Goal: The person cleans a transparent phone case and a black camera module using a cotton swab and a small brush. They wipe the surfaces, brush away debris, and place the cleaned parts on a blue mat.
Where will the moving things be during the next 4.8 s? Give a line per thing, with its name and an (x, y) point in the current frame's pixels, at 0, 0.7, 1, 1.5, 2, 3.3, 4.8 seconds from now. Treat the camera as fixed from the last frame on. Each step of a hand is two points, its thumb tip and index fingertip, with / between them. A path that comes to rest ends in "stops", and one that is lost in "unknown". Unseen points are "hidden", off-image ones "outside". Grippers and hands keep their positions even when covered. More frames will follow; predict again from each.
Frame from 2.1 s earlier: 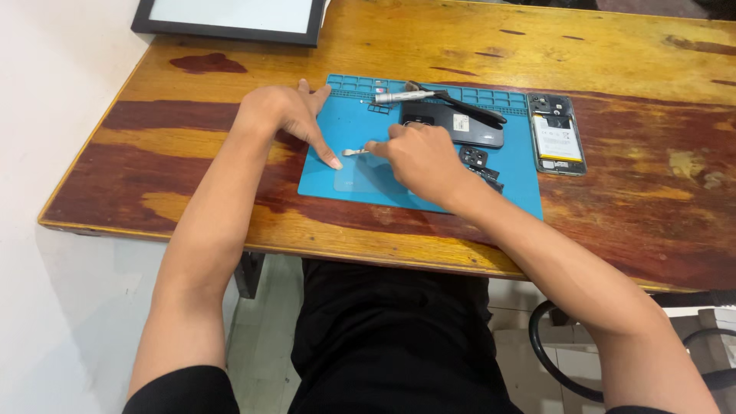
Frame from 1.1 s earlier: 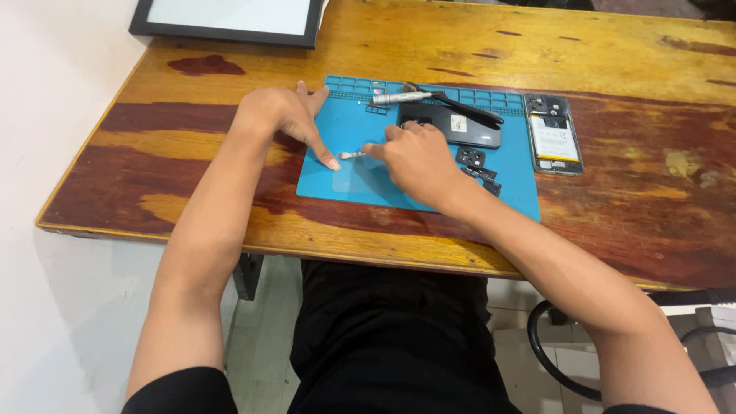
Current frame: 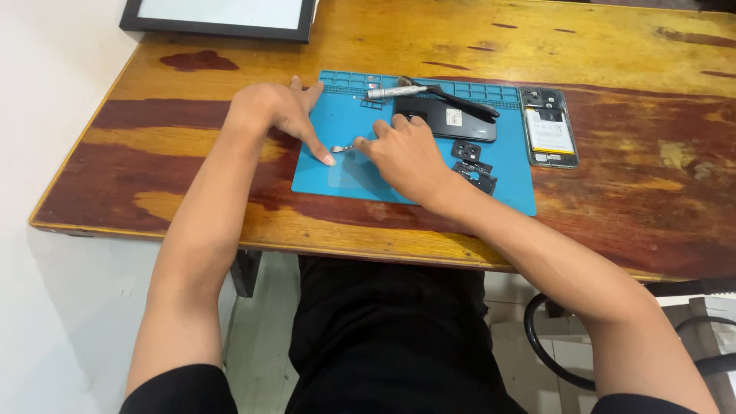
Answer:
transparent phone back cover: (359, 173) (359, 173) (359, 173) (359, 173) (359, 173) (359, 173) (363, 51)
thin metal pry tool: (346, 148) (362, 141) (388, 113) (415, 115) (453, 158) (451, 162) (445, 168)
left hand: (325, 171)/(313, 84) (324, 172)/(314, 84) (352, 140)/(355, 99) (354, 108)/(339, 99) (386, 186)/(389, 99) (392, 185)/(396, 114) (341, 62)/(343, 50)
right hand: (385, 157)/(362, 147) (395, 142)/(373, 133) (421, 120)/(402, 107) (438, 113)/(429, 105) (465, 152)/(479, 145) (464, 160)/(485, 148) (456, 164)/(476, 161)

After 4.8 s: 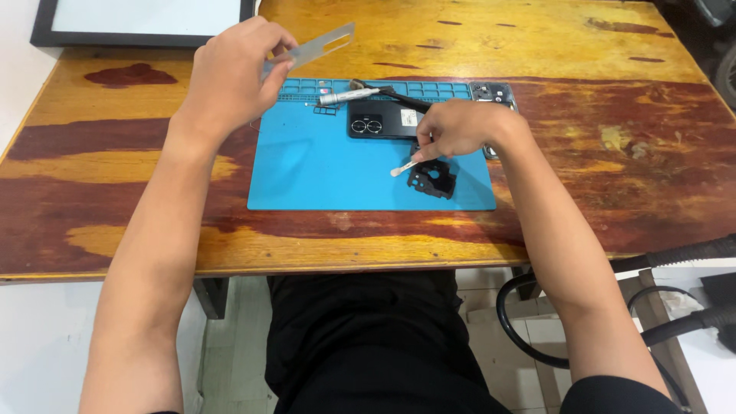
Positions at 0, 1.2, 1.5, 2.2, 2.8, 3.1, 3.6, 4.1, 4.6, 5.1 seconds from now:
transparent phone back cover: (306, 53) (303, 61) (302, 60) (305, 92) stops
left hand: (287, 63)/(288, 51) (284, 71)/(285, 57) (281, 71)/(281, 56) (290, 92)/(295, 66) (292, 94)/(295, 78) stops

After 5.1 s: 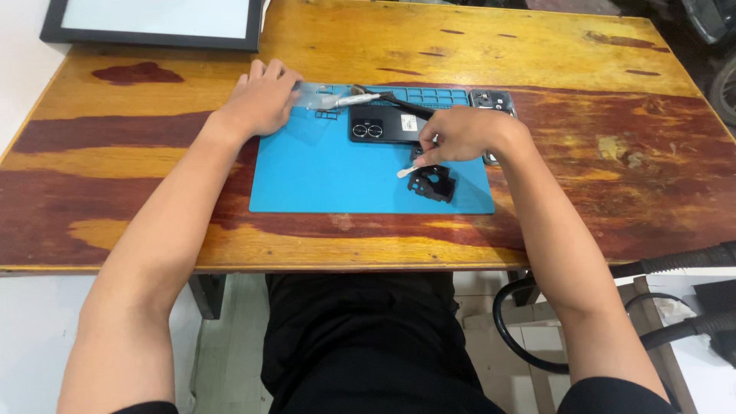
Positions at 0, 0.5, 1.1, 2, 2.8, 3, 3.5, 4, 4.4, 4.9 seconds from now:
transparent phone back cover: (309, 95) (310, 93) (310, 96) (312, 92) (314, 92) (313, 91) (310, 86) (301, 69) (302, 73) (305, 81)
thin metal pry tool: (411, 170) (391, 171) (436, 101) (455, 114) (426, 116) (415, 107) (395, 93) (462, 63) (458, 112) (471, 113)
small black brush: (405, 103) (405, 103) (404, 104) (439, 147) (419, 157) (402, 140) (365, 115) (464, 36) (482, 19) (413, 49)
left hand: (295, 97)/(298, 79) (296, 96)/(298, 79) (295, 95)/(298, 79) (296, 92)/(299, 76) (297, 93)/(300, 76) (298, 93)/(300, 75) (294, 88)/(299, 75) (281, 86)/(291, 72) (281, 88)/(291, 71) (286, 93)/(293, 75)
right hand: (416, 168)/(439, 162) (400, 168)/(419, 164) (425, 118)/(432, 100) (461, 129)/(460, 129) (430, 144)/(433, 138) (413, 130)/(415, 122) (387, 103)/(407, 109) (570, 23)/(467, 71) (581, 3)/(502, 72) (453, 47)/(455, 92)

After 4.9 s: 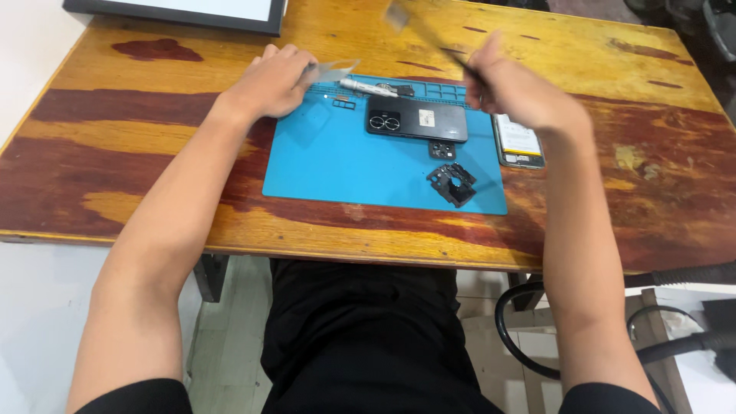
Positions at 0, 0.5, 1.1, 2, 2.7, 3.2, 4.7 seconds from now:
small black brush: (439, 45) (445, 54) (424, 131) (407, 141) (413, 141) (393, 132) (371, 115)
right hand: (480, 44)/(476, 91) (452, 68)/(495, 94) (427, 104)/(447, 102) (403, 111)/(428, 110) (416, 135)/(435, 118) (396, 131)/(422, 115) (374, 126)/(406, 116)

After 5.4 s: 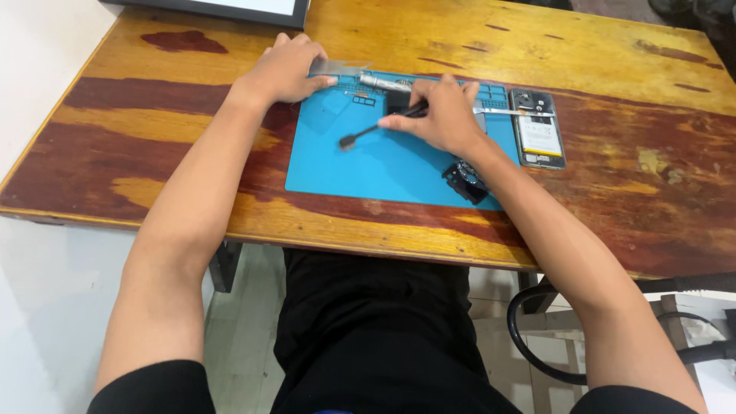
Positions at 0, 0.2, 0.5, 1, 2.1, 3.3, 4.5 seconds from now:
small black brush: (382, 124) (371, 137) (371, 109) (358, 148) (352, 144) (400, 119) (373, 138)
right hand: (381, 131)/(415, 118) (374, 140)/(406, 125) (370, 125)/(406, 108) (358, 151)/(391, 137) (365, 142)/(384, 139) (409, 121)/(437, 111) (383, 142)/(412, 131)

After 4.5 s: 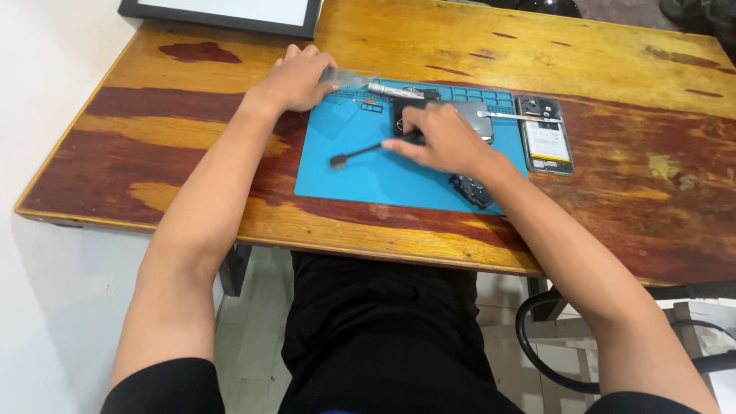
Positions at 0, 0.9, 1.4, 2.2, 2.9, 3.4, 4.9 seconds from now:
transparent phone back cover: (344, 78) (345, 79) (345, 78) (400, 101) (391, 87) (394, 99) (394, 112)
thin metal pry tool: (517, 116) (517, 116) (517, 116) (522, 113) (542, 62) (523, 78) (507, 97)
small black brush: (378, 146) (398, 155) (465, 67) (518, 96) stops
left hand: (335, 91)/(333, 74) (336, 90)/(334, 72) (341, 91)/(331, 68) (393, 104)/(397, 61) (401, 81)/(406, 90) (403, 104)/(416, 89) (403, 114)/(416, 98)
right hand: (388, 150)/(417, 139) (408, 152)/(450, 153) (470, 79)/(490, 100) (514, 128)/(509, 114) (497, 77)/(499, 67) (446, 88)/(448, 82) (427, 105)/(425, 96)

